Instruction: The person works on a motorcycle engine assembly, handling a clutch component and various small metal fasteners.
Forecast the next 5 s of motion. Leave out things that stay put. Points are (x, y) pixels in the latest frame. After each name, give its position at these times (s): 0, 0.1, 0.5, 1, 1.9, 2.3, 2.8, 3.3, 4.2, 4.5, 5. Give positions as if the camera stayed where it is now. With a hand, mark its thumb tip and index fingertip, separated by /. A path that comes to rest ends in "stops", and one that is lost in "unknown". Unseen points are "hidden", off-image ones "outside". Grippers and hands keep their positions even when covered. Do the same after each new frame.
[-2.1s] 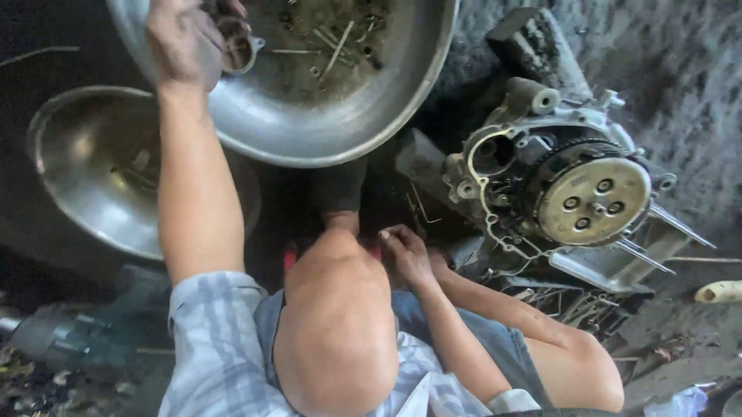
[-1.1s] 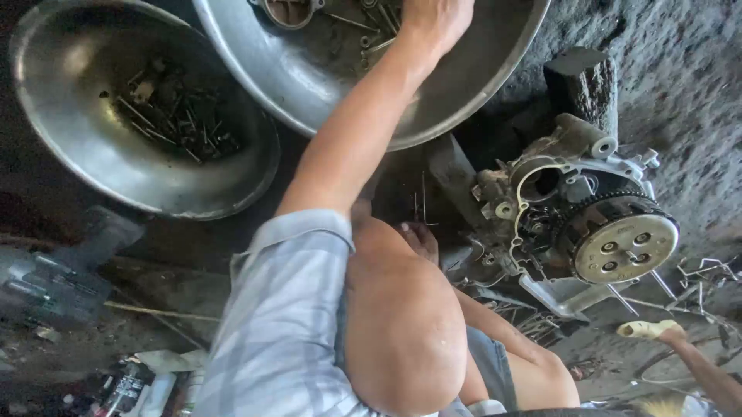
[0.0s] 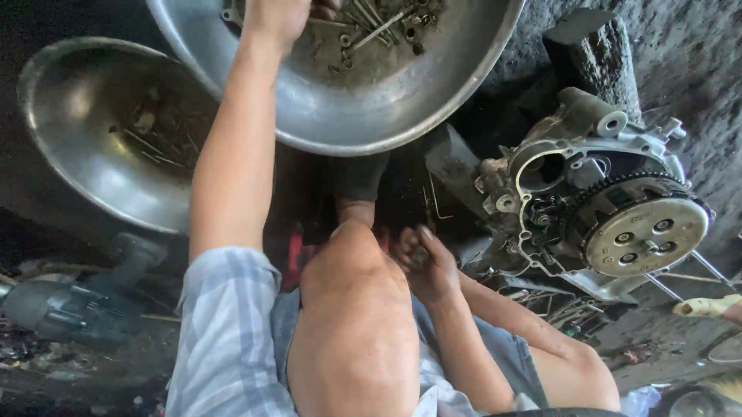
brass-headed bolt: hidden hidden (336, 35) (362, 55) (348, 59) (315, 37) (306, 36) (304, 39) (304, 28) (306, 23) (313, 27)
bunch of dark clutch springs: (417, 255) (431, 271) (418, 264) (416, 260) (415, 254) (415, 251) stops
right hand: (421, 230)/(417, 243) (435, 248)/(427, 260) (424, 243)/(418, 252) (419, 239)/(418, 247) (419, 235)/(414, 246) (419, 233)/(415, 243) stops

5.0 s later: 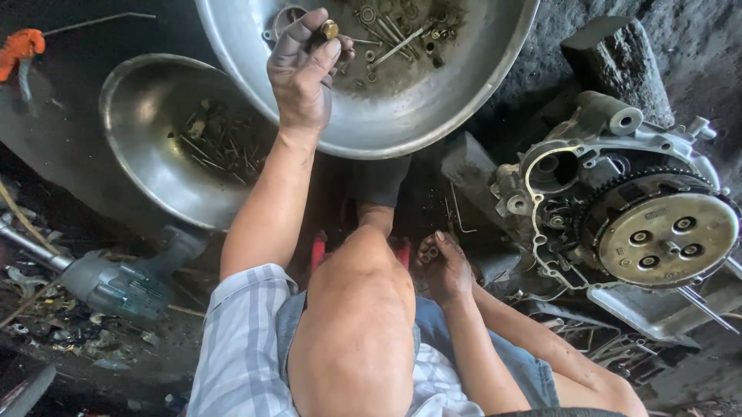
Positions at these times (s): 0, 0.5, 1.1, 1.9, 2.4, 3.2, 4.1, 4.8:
brass-headed bolt: (329, 30) (326, 29) (319, 29) (332, 30) (338, 36) (331, 39) (330, 61) (337, 60)
left hand: (336, 45)/(322, 15) (332, 41)/(322, 19) (316, 41)/(317, 18) (340, 44)/(329, 20) (346, 46)/(335, 29) (336, 47)/(330, 34) (321, 68)/(322, 49) (332, 76)/(328, 69)

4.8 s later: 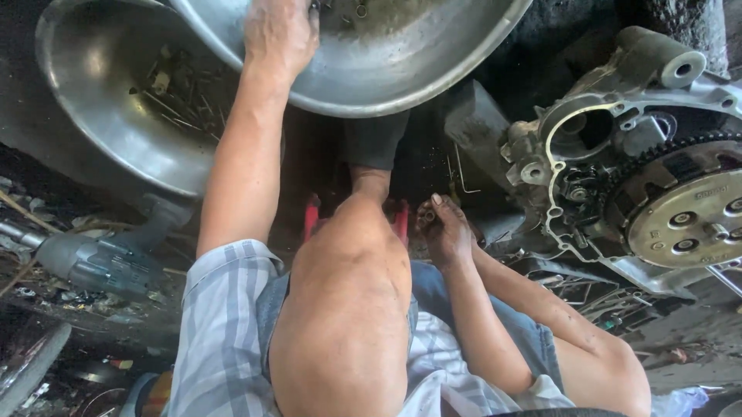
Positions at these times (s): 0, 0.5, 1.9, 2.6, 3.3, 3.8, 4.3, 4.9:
bunch of dark clutch springs: (425, 215) (426, 214) (425, 212) (424, 212) (427, 212) (433, 216) (483, 246) (591, 309)
left hand: (312, 9)/(306, 1) outside outside outside unknown
right hand: (434, 197)/(431, 206) (430, 208)/(426, 201) (430, 200)/(429, 205) (430, 195)/(430, 202) (433, 196)/(432, 207) (443, 207)/(433, 207) (482, 325)/(488, 306) (571, 294)/(594, 263)

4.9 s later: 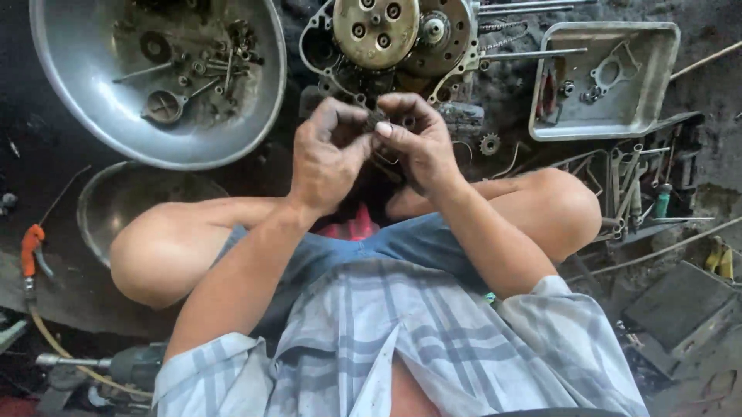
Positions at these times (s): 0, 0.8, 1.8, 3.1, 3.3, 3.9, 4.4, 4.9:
bunch of dark clutch springs: (383, 120) (450, 17) (408, 94) (456, 73) (441, 79) hidden hidden hidden
left hand: (376, 133)/(365, 114) (351, 31)/outside (404, 98)/(398, 72) (364, 10)/outside (365, 7)/outside (385, 42)/(383, 38) (389, 32)/(380, 31) (396, 72)/(390, 41)
right hand: (384, 128)/(386, 102) (418, 14)/(429, 5) (432, 60)/(403, 52) (473, 65)/(455, 49) (455, 64)/(445, 68) (356, 134)/(340, 144) (357, 134)/(350, 142) (363, 139)/(361, 144)

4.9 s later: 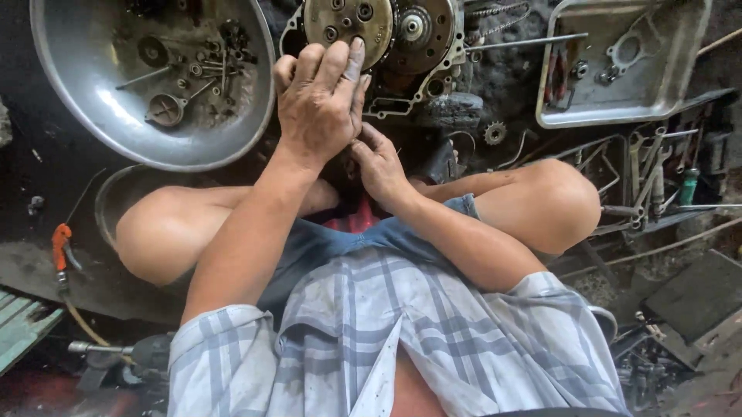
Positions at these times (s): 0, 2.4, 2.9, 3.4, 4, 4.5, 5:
short steel bolt with washer: hidden hidden (216, 40) (318, 9) (366, 20) stops
right hand: (347, 139)/(345, 145) (351, 198)/(355, 191) (339, 197)/(342, 190) (383, 35)/outside (368, 53)/outside (366, 52)/outside (373, 47)/outside

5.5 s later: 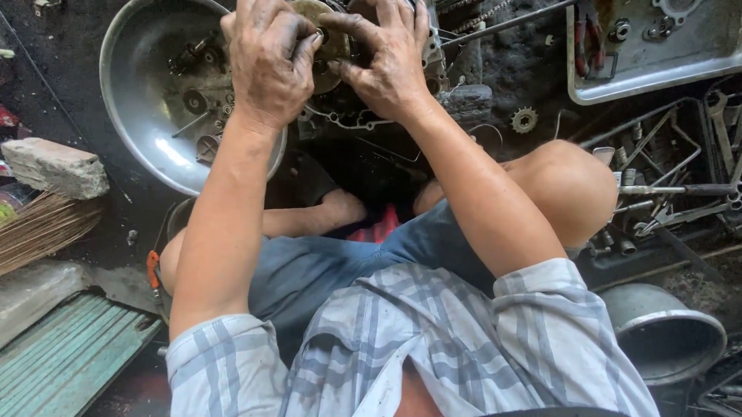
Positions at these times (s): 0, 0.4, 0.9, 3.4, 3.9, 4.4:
left hand: (318, 36)/(308, 36) (317, 39)/(317, 33) (320, 39)/(306, 36) (308, 33)/(311, 36) (317, 32)/(305, 47) (315, 40)/(307, 19)

